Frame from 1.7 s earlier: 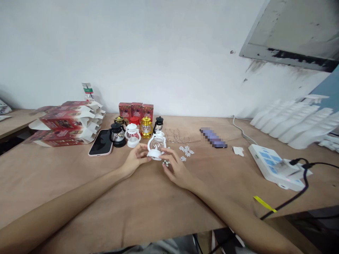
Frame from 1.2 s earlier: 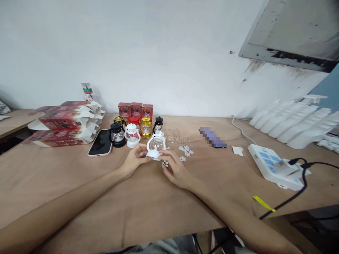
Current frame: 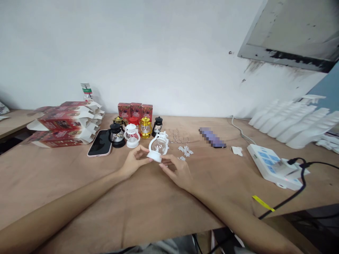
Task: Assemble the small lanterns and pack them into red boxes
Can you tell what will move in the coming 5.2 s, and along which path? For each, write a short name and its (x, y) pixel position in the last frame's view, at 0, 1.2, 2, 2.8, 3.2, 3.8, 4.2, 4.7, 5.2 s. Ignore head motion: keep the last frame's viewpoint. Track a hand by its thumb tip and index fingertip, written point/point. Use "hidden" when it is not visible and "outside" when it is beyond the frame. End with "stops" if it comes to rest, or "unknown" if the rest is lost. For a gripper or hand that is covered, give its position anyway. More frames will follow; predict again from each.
red cardboard box: (64, 119) (64, 119) (64, 119) (63, 119) (63, 121) (124, 133) (128, 170) (130, 169) (123, 178)
left hand: (154, 160)/(148, 154) (152, 154)/(149, 149) (146, 150)/(147, 156) (84, 119)/(75, 106) (82, 124)/(78, 113) (123, 143)/(128, 125) (139, 175)/(153, 153) (141, 175)/(156, 156) (146, 166)/(149, 168)
right hand: (161, 165)/(159, 160) (166, 154)/(170, 156) (168, 153)/(169, 153) (176, 154)/(178, 145) (175, 157)/(175, 148) (167, 169)/(163, 158) (160, 177)/(155, 163) (162, 173)/(153, 168) (158, 181)/(153, 173)

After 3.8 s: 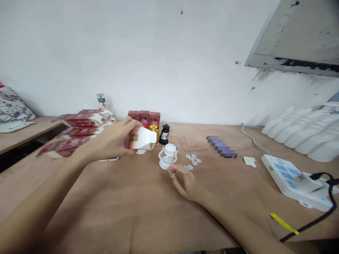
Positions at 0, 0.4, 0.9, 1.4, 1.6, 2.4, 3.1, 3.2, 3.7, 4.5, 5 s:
red cardboard box: (135, 139) (138, 175) (139, 174) (133, 183) (131, 189) (148, 168) (148, 168) (148, 168) (148, 168) (145, 172) (142, 174)
left hand: (133, 148)/(139, 131) (148, 181)/(162, 159) (150, 181)/(165, 163) (155, 171)/(158, 174) (155, 173)/(158, 176) (151, 175)/(162, 173) (150, 175)/(164, 176) (149, 174)/(163, 176) (152, 176)/(164, 176) (153, 185)/(157, 178) (150, 187)/(159, 173)
right hand: (175, 176)/(171, 165) (168, 185)/(163, 170) (170, 181)/(161, 175) (166, 188)/(161, 180) (163, 191)/(164, 187) (168, 181)/(170, 183) (175, 178)/(168, 176) (174, 178)/(166, 175) (178, 178)/(169, 170) (172, 182)/(167, 179) (172, 186)/(165, 176)

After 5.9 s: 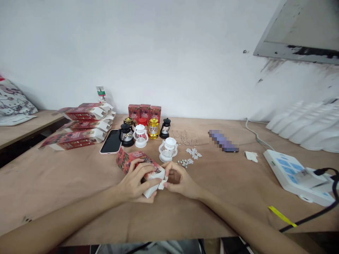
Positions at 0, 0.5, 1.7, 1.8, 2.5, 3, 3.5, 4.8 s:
white lantern: (168, 150) (168, 150) (168, 150) (168, 150) (170, 146) (192, 110) (163, 130) (162, 150)
red cardboard box: (142, 170) (142, 170) (157, 167) (152, 170) (159, 160) (162, 155) (161, 161) (163, 158)
left hand: (153, 187)/(159, 182) (155, 188)/(159, 175) (155, 196)/(148, 167) (155, 184)/(147, 159) (158, 171)/(141, 148) (163, 169)/(149, 145) (163, 168)/(147, 144) (163, 167)/(155, 141)
right hand: (163, 186)/(168, 178) (163, 183)/(167, 176) (160, 189)/(164, 163) (158, 189)/(160, 168) (167, 156)/(167, 137) (188, 106)/(202, 78) (169, 134)/(167, 111) (166, 144)/(160, 148)

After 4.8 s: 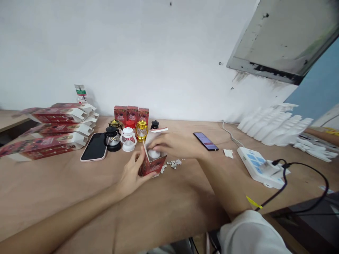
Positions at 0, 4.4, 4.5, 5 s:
red cardboard box: (153, 162) (153, 119) stops
black lantern: (155, 126) (161, 121) (169, 119) (166, 156)
left hand: (153, 171)/(144, 145) (170, 219)/(181, 219) (156, 184)/(167, 181) (161, 173)/(160, 171)
right hand: (156, 147)/(150, 152) (166, 124)/(166, 121) (165, 126)/(168, 124) (159, 156)/(161, 150)

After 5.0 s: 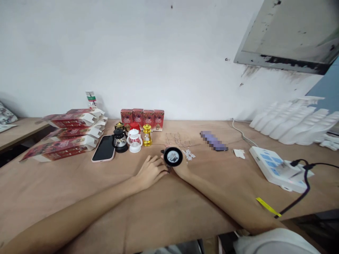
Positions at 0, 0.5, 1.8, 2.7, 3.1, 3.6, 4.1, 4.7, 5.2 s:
black lantern: (173, 157) (169, 156) (167, 158) (161, 162) (153, 150) (155, 153) (157, 157) (157, 157) (153, 151)
left hand: (167, 173)/(167, 172) (157, 159)/(157, 162) (162, 161)/(170, 161) (164, 168)/(158, 154) (152, 157)/(150, 145) (152, 160)/(153, 147) (154, 162)/(154, 149) (155, 163)/(156, 149) (150, 158)/(150, 145)
right hand: (165, 157)/(167, 150) (165, 156)/(166, 152) (165, 157)/(165, 152) (163, 162)/(163, 149) (167, 168)/(165, 169) (161, 169)/(163, 172) (164, 167)/(158, 166) (169, 160)/(166, 159) (166, 163)/(165, 166)

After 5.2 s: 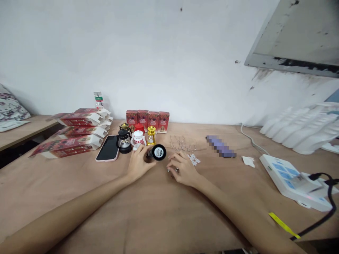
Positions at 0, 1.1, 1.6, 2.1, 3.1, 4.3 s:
black lantern: (156, 153) (161, 159) (161, 160) (161, 160) (161, 159) (157, 151)
left hand: (154, 160)/(154, 147) (156, 164)/(158, 150) (157, 164)/(159, 150) (156, 163)/(158, 150) (159, 164)/(158, 152) (158, 159)/(154, 147)
right hand: (170, 166)/(168, 168) (173, 161)/(169, 160) (169, 163)/(166, 165) (168, 162)/(167, 165) (167, 167)/(163, 161) (188, 165)/(187, 171)

